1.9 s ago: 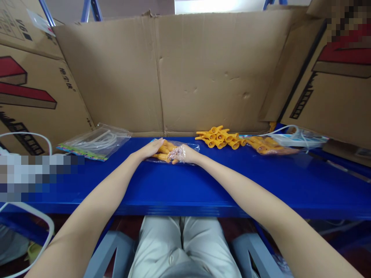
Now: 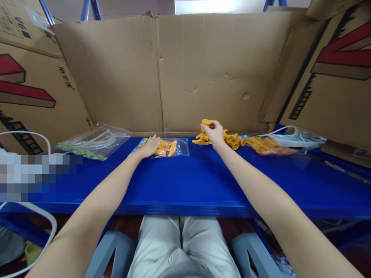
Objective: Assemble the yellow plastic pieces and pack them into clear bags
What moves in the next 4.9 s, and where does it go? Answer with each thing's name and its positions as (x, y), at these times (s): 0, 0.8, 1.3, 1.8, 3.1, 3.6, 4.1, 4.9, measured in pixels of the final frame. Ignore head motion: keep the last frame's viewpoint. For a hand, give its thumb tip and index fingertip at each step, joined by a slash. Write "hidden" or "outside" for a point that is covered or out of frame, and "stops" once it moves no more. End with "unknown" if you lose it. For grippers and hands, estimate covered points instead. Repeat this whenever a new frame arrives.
clear plastic bag with colorful header: (163, 148) (165, 147) (167, 148) (170, 150) (169, 150) (169, 151) (169, 150) (173, 151)
yellow T-shaped plastic piece: (210, 128) (194, 148) (189, 149) (182, 149) (175, 147) (174, 148) (174, 148) hidden
right hand: (202, 125)/(204, 123) (202, 150)/(201, 150) (190, 151)/(189, 151) (182, 152)/(182, 152) (181, 150)/(183, 147) (184, 154)/(183, 151) (183, 148)/(182, 147) (195, 143)/(195, 146)

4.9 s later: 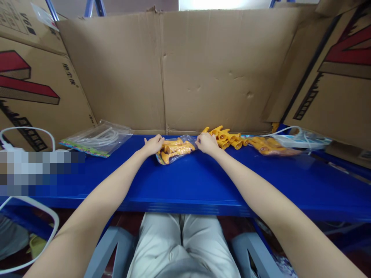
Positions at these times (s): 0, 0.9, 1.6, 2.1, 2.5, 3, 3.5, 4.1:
clear plastic bag with colorful header: (175, 149) (183, 155) (181, 158) (180, 158) (180, 160) (180, 157) (176, 160) (177, 162)
left hand: (163, 138)/(163, 142) (168, 145)/(169, 148) (164, 144)/(162, 146) (168, 143)/(164, 142) (164, 145)/(165, 144) (160, 143)/(165, 146) (164, 138)/(168, 142) (167, 134)/(173, 138)
right hand: (197, 141)/(197, 144) (195, 142)/(197, 138) (193, 143)/(194, 142) (195, 146)/(192, 141) (197, 147)/(194, 143) (197, 142)/(196, 146) (191, 147)/(192, 148) (188, 144)/(186, 145)

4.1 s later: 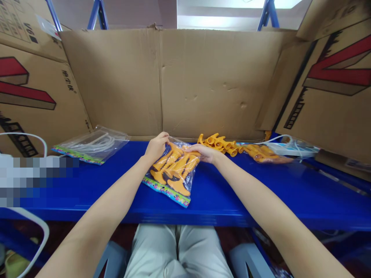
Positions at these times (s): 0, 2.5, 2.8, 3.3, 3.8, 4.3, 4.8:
clear plastic bag with colorful header: (174, 170) (267, 150) stops
clear plastic bag with colorful header: (92, 145) (92, 145) (92, 145) (108, 146) (156, 151) (165, 153) (163, 149)
yellow T-shaped plastic piece: hidden (202, 143) (202, 143) (202, 143) (202, 143) (201, 143) (190, 143)
left hand: (165, 141)/(170, 145) (165, 155)/(163, 148) (152, 147)/(145, 142) (145, 151)/(138, 151) (165, 153)/(159, 160) (166, 153)/(162, 156) (165, 155)/(163, 155)
right hand: (185, 151)/(183, 153) (237, 139)/(238, 137) (204, 145)/(202, 143) (201, 155)/(196, 154) (201, 155)/(197, 155) (203, 148)/(197, 144) (196, 147)/(191, 142)

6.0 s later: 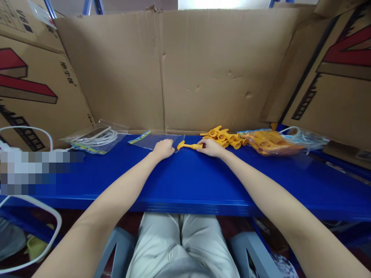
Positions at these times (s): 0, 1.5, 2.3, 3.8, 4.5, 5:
clear plastic bag with colorful header: (157, 142) (185, 145) (188, 147) (171, 144) (167, 144) (178, 149)
yellow T-shaped plastic piece: (190, 146) (176, 148) (174, 149) (163, 149) (163, 149) (169, 153)
yellow T-shaped plastic piece: hidden hidden hidden (218, 141) (200, 143) (186, 147)
left hand: (171, 148)/(172, 147) (161, 137)/(162, 140) (167, 137)/(169, 142) (165, 143)/(166, 143) (161, 144)/(162, 142) (173, 146)/(171, 141)
right hand: (198, 149)/(197, 146) (184, 153)/(183, 149) (183, 156)/(177, 145) (212, 144)/(215, 141) (203, 147)/(203, 145) (189, 154)/(188, 147)

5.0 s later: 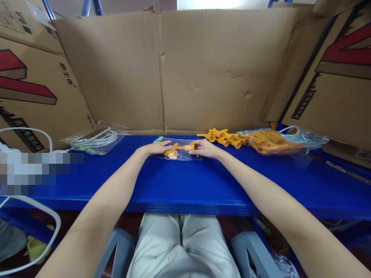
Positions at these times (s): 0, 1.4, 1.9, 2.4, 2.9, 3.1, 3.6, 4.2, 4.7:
yellow T-shaped plastic piece: (185, 148) (177, 144) (177, 144) (179, 144) (168, 142) stops
yellow T-shaped plastic piece: hidden hidden hidden hidden hidden hidden (214, 134) (200, 144) (196, 150)
right hand: (188, 154)/(187, 147) (186, 150)/(185, 150) (186, 152)/(181, 152) (188, 149)/(185, 148) (205, 137)/(203, 136) (207, 143)/(207, 139) (209, 134)/(212, 129) (192, 143)/(191, 138) (203, 155)/(204, 154)

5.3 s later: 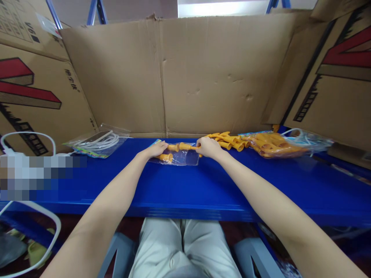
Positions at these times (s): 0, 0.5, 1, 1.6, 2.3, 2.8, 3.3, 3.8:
yellow T-shaped plastic piece: (191, 148) (191, 148) (190, 149) (186, 149) (177, 147) stops
yellow T-shaped plastic piece: hidden hidden hidden hidden hidden (218, 140) (214, 139) (211, 142)
right hand: (200, 150)/(197, 149) (200, 150)/(197, 150) (199, 150)/(197, 150) (193, 151)/(192, 151) (188, 154)/(182, 150) (211, 145)/(210, 142) (209, 140)/(211, 137) (200, 136)/(201, 136)

